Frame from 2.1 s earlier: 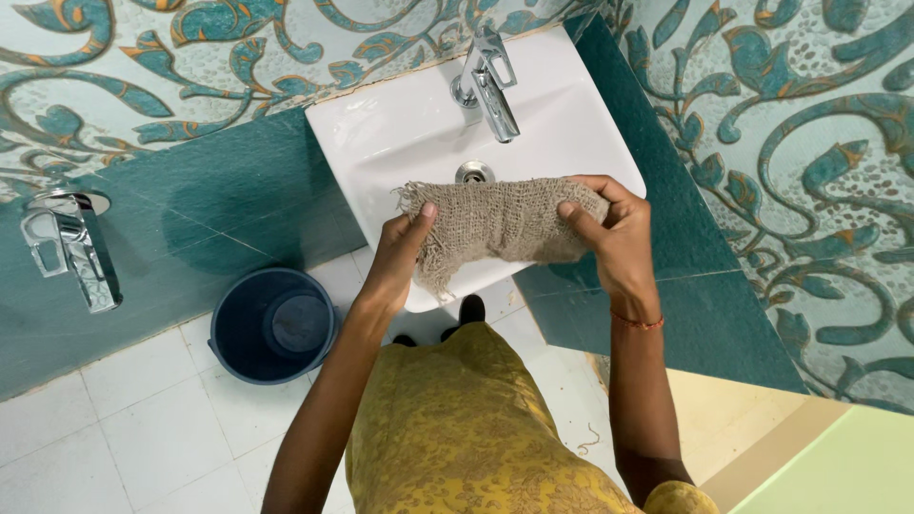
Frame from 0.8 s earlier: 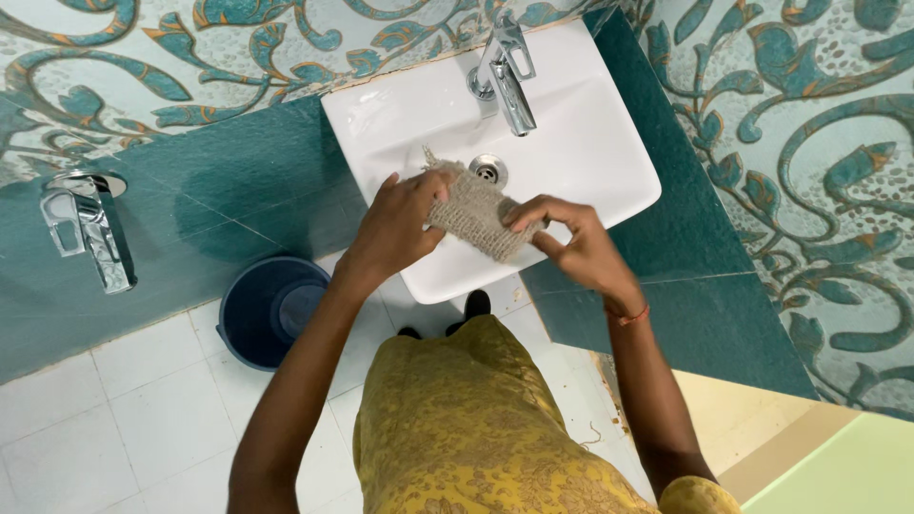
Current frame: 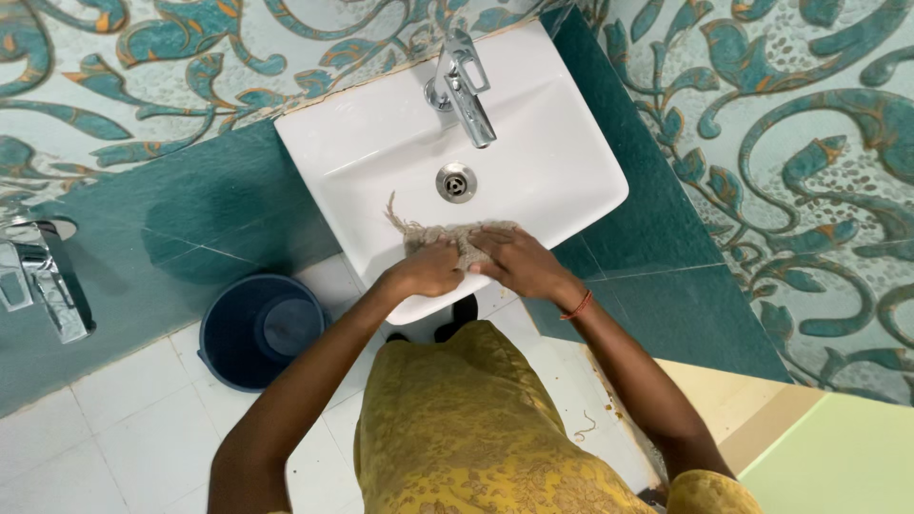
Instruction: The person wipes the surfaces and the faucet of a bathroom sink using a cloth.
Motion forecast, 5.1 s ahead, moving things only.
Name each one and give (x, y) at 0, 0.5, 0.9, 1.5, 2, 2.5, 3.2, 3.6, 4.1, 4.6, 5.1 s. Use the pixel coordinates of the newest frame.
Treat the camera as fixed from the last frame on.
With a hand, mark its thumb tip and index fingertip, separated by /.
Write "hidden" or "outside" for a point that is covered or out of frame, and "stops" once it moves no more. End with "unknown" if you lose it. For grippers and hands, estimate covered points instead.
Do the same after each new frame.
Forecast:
gray-brown burlap cloth: (457, 240) (478, 233) (464, 327) outside outside outside outside outside outside outside outside
left hand: (457, 273)/(449, 257) (467, 266)/(457, 265) (454, 352)/(439, 338) (633, 512)/(621, 497) outside outside outside outside/(906, 461) outside outside outside
right hand: (471, 270)/(473, 239) (485, 260)/(493, 231) (477, 335)/(481, 318) outside/(635, 513) outside outside outside outside outside outside outside

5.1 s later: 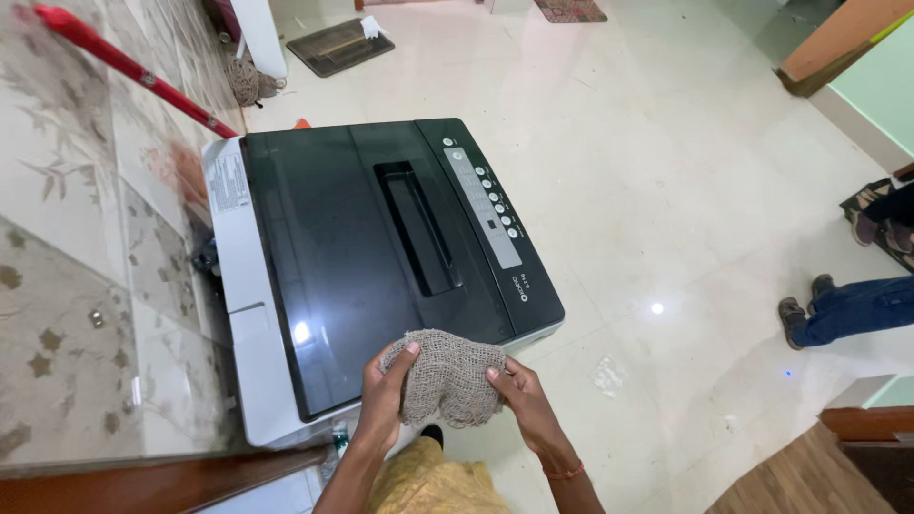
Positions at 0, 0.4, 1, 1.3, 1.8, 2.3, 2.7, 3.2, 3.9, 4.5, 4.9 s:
gray-brown burlap cloth: (448, 376) (504, 289) (586, 197) (593, 172) (564, 76) outside outside outside outside outside outside
left hand: (415, 345)/(426, 342) (483, 272)/(475, 266) (576, 189)/(565, 190) (578, 167)/(571, 169) (544, 70)/(545, 75) outside outside outside outside outside outside
right hand: (488, 367)/(475, 357) (539, 274)/(523, 275) (601, 181)/(583, 187) (615, 160)/(598, 167) (586, 58)/(569, 66) outside outside outside outside outside outside

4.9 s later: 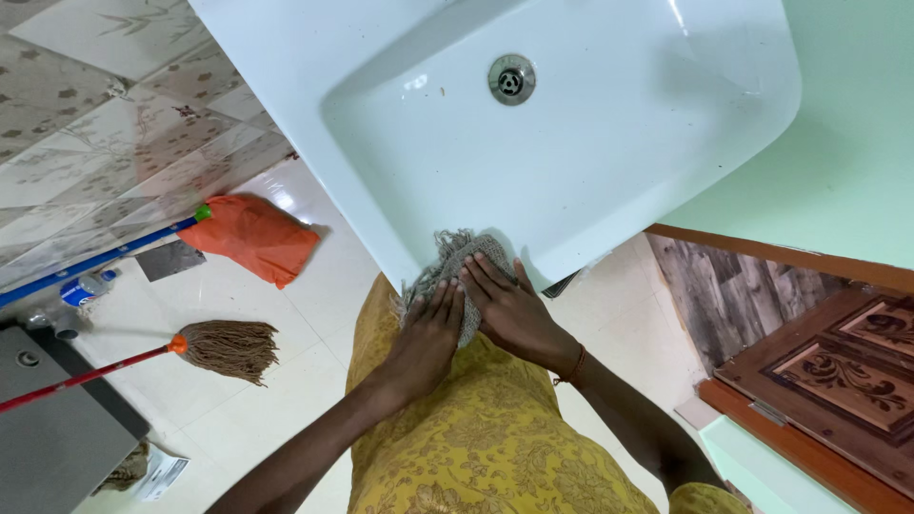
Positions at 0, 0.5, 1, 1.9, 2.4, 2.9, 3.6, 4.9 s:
gray-brown burlap cloth: (457, 278) (479, 93) (456, 290) (475, 211) (463, 227) (489, 145) (343, 140) (464, 66)
left hand: (432, 340)/(458, 289) (468, 156)/(480, 108) (448, 341)/(466, 303) (475, 260)/(492, 223) (509, 262)/(478, 270) (496, 202)/(504, 172) (357, 206)/(346, 141) (458, 119)/(467, 74)
right hand: (480, 320)/(467, 271) (502, 142)/(494, 92) (478, 320)/(467, 287) (515, 249)/(503, 229) (505, 219)/(494, 219) (524, 161)/(501, 135) (387, 185)/(358, 126) (484, 104)/(473, 54)

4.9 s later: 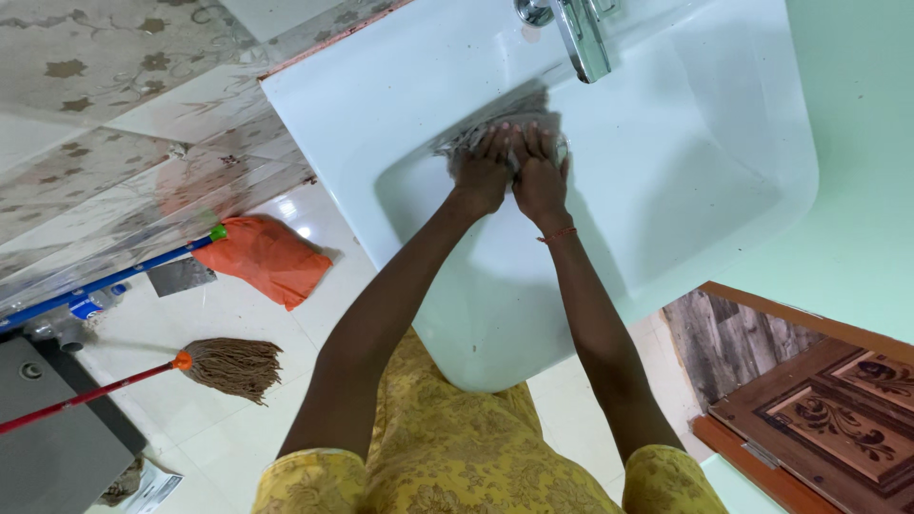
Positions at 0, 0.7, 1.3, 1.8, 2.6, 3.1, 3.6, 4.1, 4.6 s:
gray-brown burlap cloth: (503, 140) (495, 231) (509, 266) (373, 200) (392, 122) (424, 46) (394, 176) (461, 156) (457, 162)
left hand: (493, 187)/(504, 146) (479, 284)/(493, 251) (495, 322)/(505, 309) (360, 267)/(356, 210) (387, 189)/(377, 128) (421, 109)/(413, 42) (405, 216)/(403, 169) (458, 204)/(462, 170) (457, 220)/(461, 181)
right hand: (519, 177)/(512, 131) (498, 265)/(500, 230) (515, 310)/(520, 302) (404, 242)/(367, 195) (420, 164)/(392, 116) (468, 83)/(430, 27) (441, 213)/(420, 167) (487, 177)/(473, 146) (471, 188)/(461, 158)

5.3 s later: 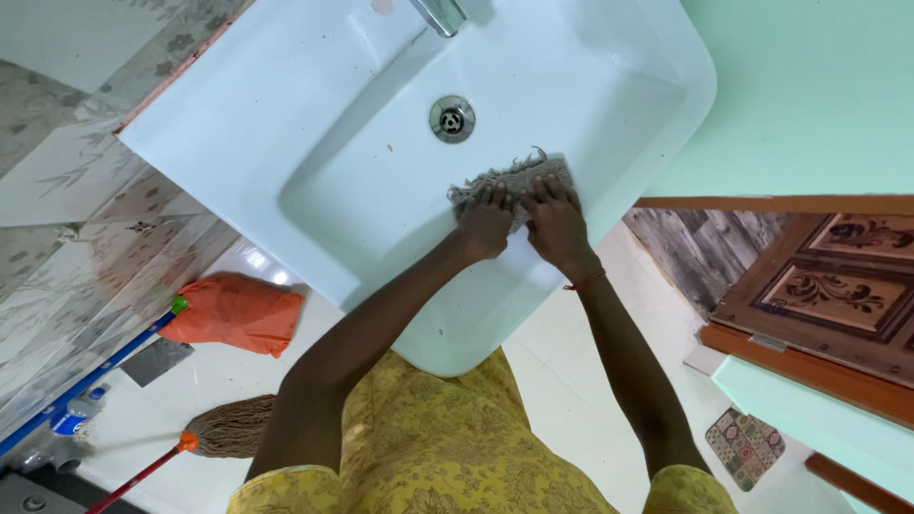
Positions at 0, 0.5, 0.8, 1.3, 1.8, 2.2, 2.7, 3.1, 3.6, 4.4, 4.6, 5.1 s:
gray-brown burlap cloth: (514, 187) (458, 278) (538, 196) (566, 159) (579, 223) (689, 84) (537, 168) (656, 98) (521, 97) (606, 6) (524, 16) (399, 125)
left hand: (493, 234)/(507, 195) (443, 330)/(455, 287) (533, 250)/(531, 207) (565, 210)/(560, 168) (572, 281)/(588, 233) (673, 138)/(681, 90) (537, 219)/(532, 178) (650, 150)/(649, 108) (530, 156)/(518, 115) (607, 66)/(593, 25) (531, 79)/(515, 36) (427, 176)/(395, 138)
right hand: (533, 222)/(524, 195) (491, 309)/(469, 285) (567, 224)/(547, 201) (593, 179)/(571, 160) (621, 247)/(592, 228) (712, 113)/(698, 80) (560, 189)/(541, 168) (684, 122)/(672, 99) (555, 119)/(530, 102) (638, 35)/(615, 10) (554, 44)/(530, 21) (445, 132)/(413, 121)

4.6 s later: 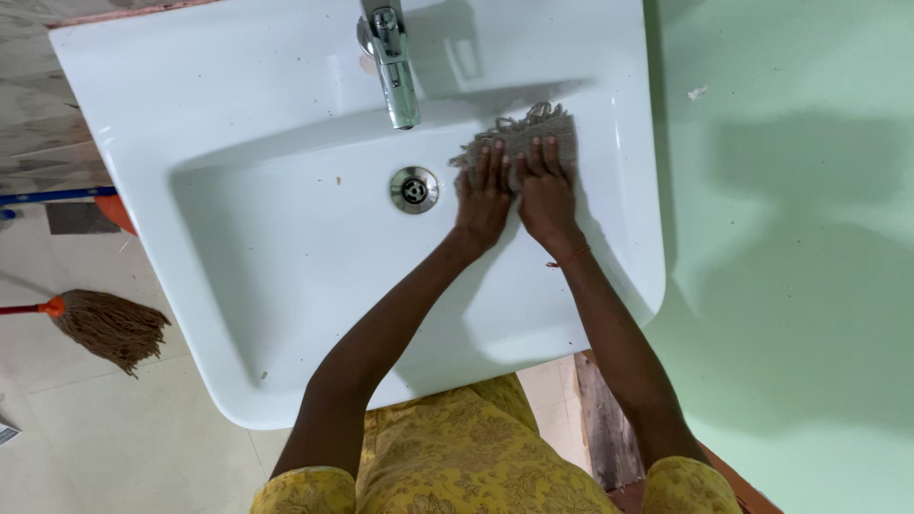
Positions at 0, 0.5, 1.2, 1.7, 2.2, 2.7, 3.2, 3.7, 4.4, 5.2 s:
gray-brown burlap cloth: (520, 148) (349, 171) (624, 85) outside (581, 47) (491, 113) (326, 129) (263, 36) (319, 109) (206, 202)
left hand: (501, 203)/(505, 159) (352, 227)/(340, 179) (562, 115)/(583, 62) (459, 92)/(441, 35) (588, 92)/(615, 30) (481, 153)/(502, 119) (328, 188)/(337, 139) (249, 82)/(244, 16) (329, 174)/(314, 116) (227, 263)/(200, 210)
right hand: (530, 188)/(520, 156) (388, 201)/(362, 175) (614, 123)/(620, 78) (442, 43)/(428, 15) (621, 57)/(620, 22) (501, 133)/(504, 135) (355, 176)/(351, 147) (301, 80)/(271, 18) (367, 136)/(326, 118) (262, 229)/(227, 197)

